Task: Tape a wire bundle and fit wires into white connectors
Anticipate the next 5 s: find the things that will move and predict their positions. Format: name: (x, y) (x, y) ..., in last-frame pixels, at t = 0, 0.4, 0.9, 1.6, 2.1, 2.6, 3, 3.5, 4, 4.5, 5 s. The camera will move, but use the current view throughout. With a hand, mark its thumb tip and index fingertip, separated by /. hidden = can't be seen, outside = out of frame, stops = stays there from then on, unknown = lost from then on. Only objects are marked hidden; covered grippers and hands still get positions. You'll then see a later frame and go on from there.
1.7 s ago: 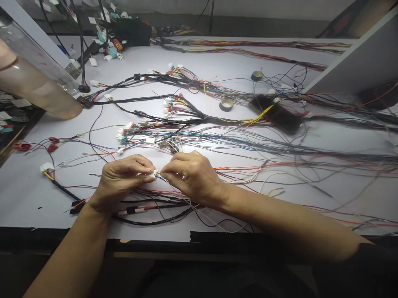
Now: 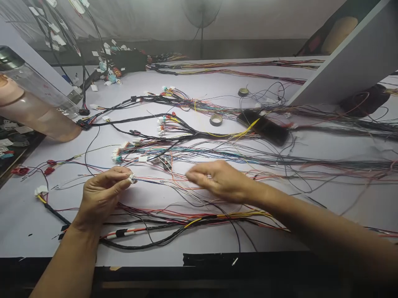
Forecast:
small white connector with wires: (132, 178) (139, 176) (143, 176) (144, 177) (143, 177) (142, 176) (142, 176) (141, 175) (137, 181) (137, 198) hidden
rectangular white connector with blue wires: (143, 158) (143, 160) (144, 159) (146, 165) (146, 166) (146, 165) (147, 165) (146, 165) (144, 159) stops
left hand: (131, 182)/(125, 176) (137, 180)/(134, 177) (140, 179)/(139, 175) (142, 180)/(141, 176) (142, 179)/(141, 175) (141, 178)/(138, 174) (140, 177)/(137, 174) (140, 176)/(136, 173) (135, 181)/(132, 179) (135, 198)/(136, 196) unknown
right hand: (187, 176)/(191, 185) (154, 159)/(155, 158) (154, 157)/(156, 159) (152, 156)/(155, 157) (152, 156)/(155, 157) (153, 157)/(155, 157) (153, 156)/(154, 157) (153, 156)/(155, 157) (155, 156)/(156, 156) (200, 184)/(196, 178) (275, 209)/(263, 199)

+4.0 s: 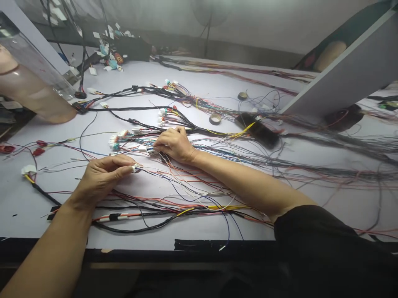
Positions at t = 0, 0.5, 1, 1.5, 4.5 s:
small white connector with wires: (136, 168) (135, 184) hidden hidden hidden
left hand: (133, 168)/(131, 166) (133, 184)/(133, 183) unknown
right hand: (154, 146)/(154, 147) (196, 176)/(193, 171) (261, 202)/(252, 193) (223, 264)/(233, 217) (195, 179)/(192, 173)

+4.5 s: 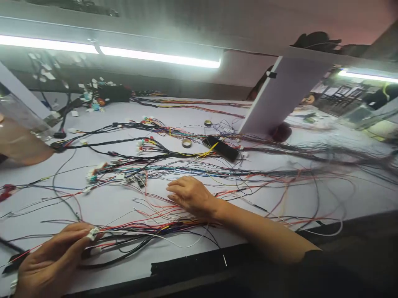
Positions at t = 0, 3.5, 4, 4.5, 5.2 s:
right hand: (168, 199)/(167, 193) (215, 194)/(214, 183) (206, 193)/(205, 186) (192, 201)/(190, 190) (127, 198)/(129, 177)

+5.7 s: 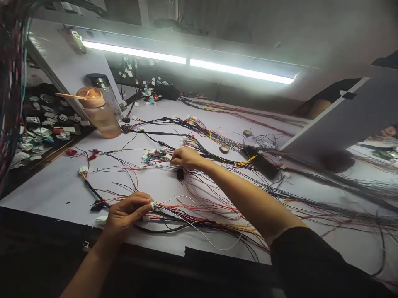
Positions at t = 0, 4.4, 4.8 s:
small white connector with wires: (153, 204) (155, 179) (159, 173)
left hand: (150, 205)/(149, 204) (162, 179)/(154, 174) (164, 173)/(159, 168)
right hand: (172, 163)/(172, 162) (308, 259)/(307, 258) (276, 269)/(270, 259)

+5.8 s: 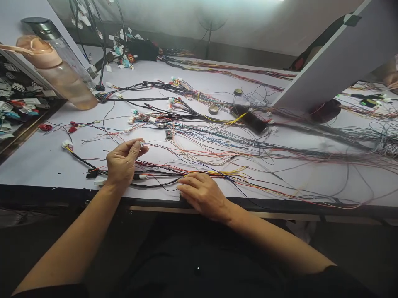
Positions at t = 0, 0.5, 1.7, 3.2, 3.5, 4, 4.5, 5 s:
small white connector with wires: (142, 143) (141, 145) (157, 133) (152, 154) (149, 154) (142, 117) (145, 117) (143, 121)
thin dark wire: hidden hidden (213, 157) (169, 160) (168, 162) (213, 167) (191, 183) (191, 183)
left hand: (142, 143)/(141, 141) (143, 146)/(144, 143) (158, 132)/(158, 131) (151, 154)/(154, 154) (147, 152)/(149, 150) (142, 116)/(142, 114) (147, 117)/(146, 113) (143, 117)/(141, 115)
right hand: (180, 193)/(178, 189) (185, 192)/(179, 187) (236, 118)/(226, 115) (156, 151)/(157, 152) (162, 147)/(164, 153) (274, 84)/(274, 117) (125, 284)/(119, 280) (179, 205)/(172, 201)

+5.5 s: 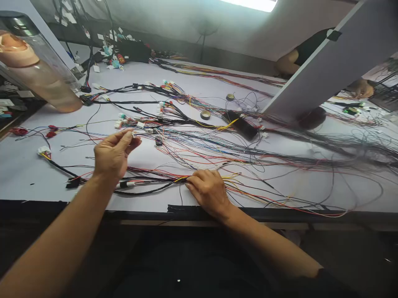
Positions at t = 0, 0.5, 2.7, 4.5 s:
small white connector with wires: (134, 134) (139, 140) (138, 138) hidden
left hand: (135, 131)/(131, 132) (138, 142)/(138, 137) (141, 136)/(135, 136) unknown
right hand: (188, 183)/(189, 182) (171, 182)/(173, 181) unknown

